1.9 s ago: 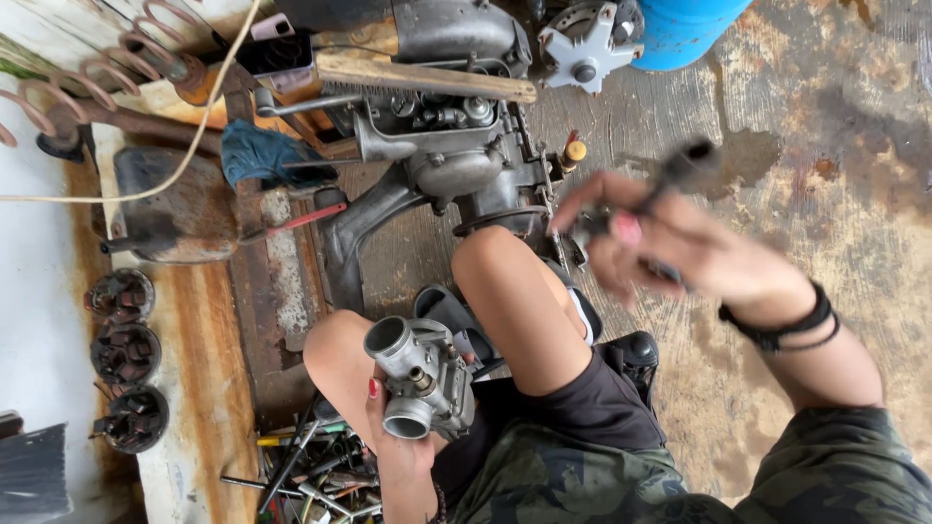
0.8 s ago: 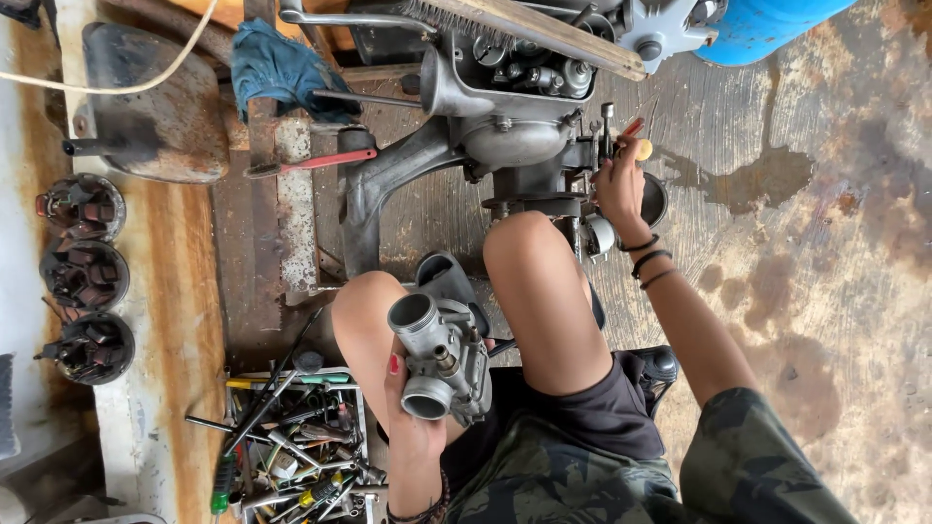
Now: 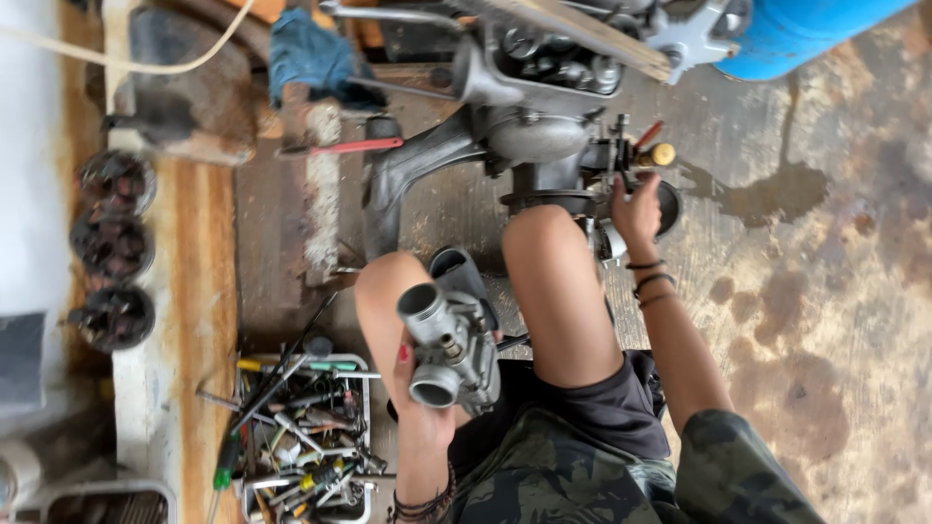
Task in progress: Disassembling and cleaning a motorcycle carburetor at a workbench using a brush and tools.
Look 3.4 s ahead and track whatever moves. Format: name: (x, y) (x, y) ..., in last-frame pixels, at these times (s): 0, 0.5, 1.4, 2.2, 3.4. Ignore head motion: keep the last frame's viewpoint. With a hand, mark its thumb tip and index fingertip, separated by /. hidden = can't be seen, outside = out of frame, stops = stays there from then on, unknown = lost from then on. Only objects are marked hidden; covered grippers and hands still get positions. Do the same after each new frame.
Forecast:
silver carburetor: (449, 349) (394, 369) (297, 376) (336, 349) (261, 437)
long chrome socket wrench: hidden hidden (247, 470) (290, 431) outside
left hand: (434, 323)/(453, 287) (341, 375)/(364, 341) (376, 406)/(372, 390) (348, 413)/(328, 426) (313, 484)/(239, 393)
right hand: (617, 177)/(640, 177) (469, 278)/(468, 242) (292, 376)/(315, 366) (330, 350)/(339, 325) (275, 495)/(269, 400)

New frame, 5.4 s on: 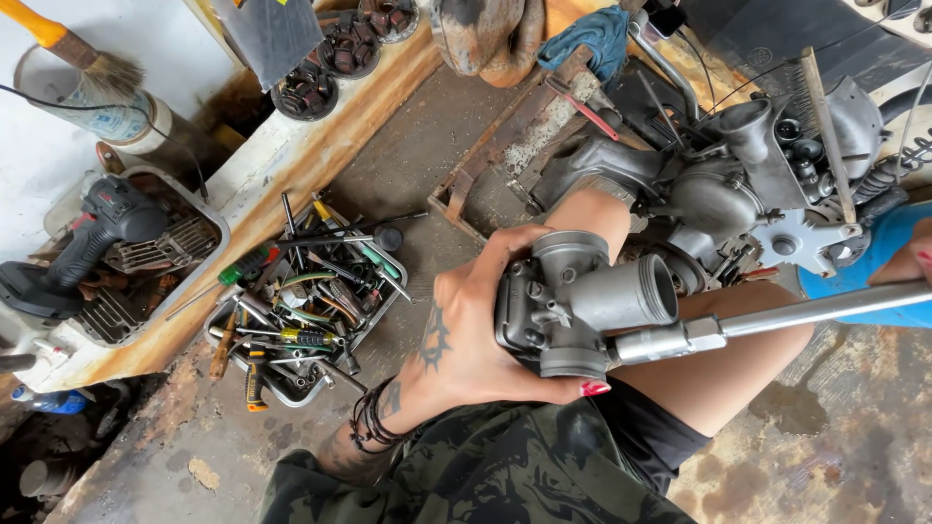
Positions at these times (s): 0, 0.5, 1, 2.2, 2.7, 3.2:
silver carburetor: (575, 303) (575, 296) (575, 287) (581, 295) (588, 305) (463, 307)
long chrome socket wrench: hidden (765, 328) (755, 297) (732, 281) (733, 284) hidden
left hand: (590, 377)/(547, 229) (579, 355)/(562, 238) (575, 333)/(566, 244) (571, 316)/(578, 255) (580, 321)/(586, 267) (457, 353)/(465, 259)

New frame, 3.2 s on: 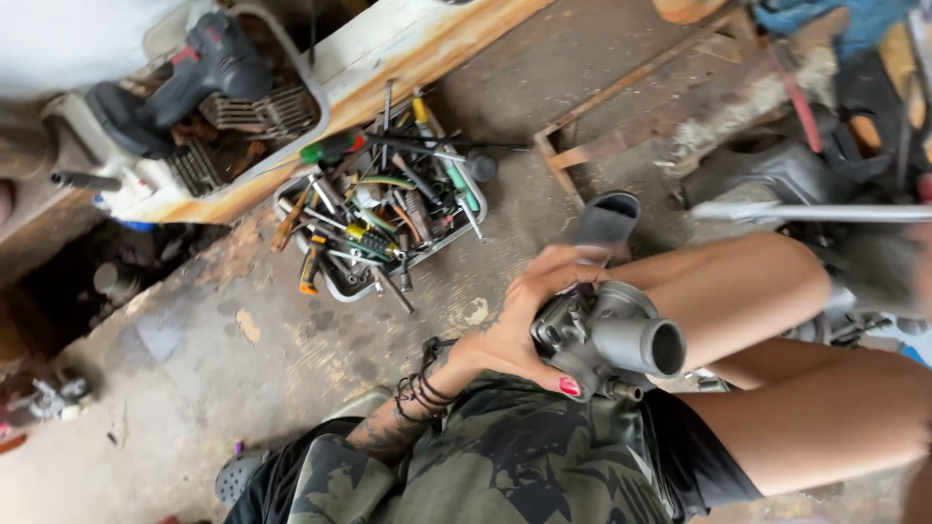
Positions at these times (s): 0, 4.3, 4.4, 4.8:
silver carburetor: (604, 338) hidden hidden (749, 415)
dark steel T-handle socket wrench: hidden (409, 224) (453, 225) (678, 271)
left hand: (586, 394)/(618, 276) (435, 230)/(404, 206) (425, 220)/(416, 202) (557, 267)/(543, 234)

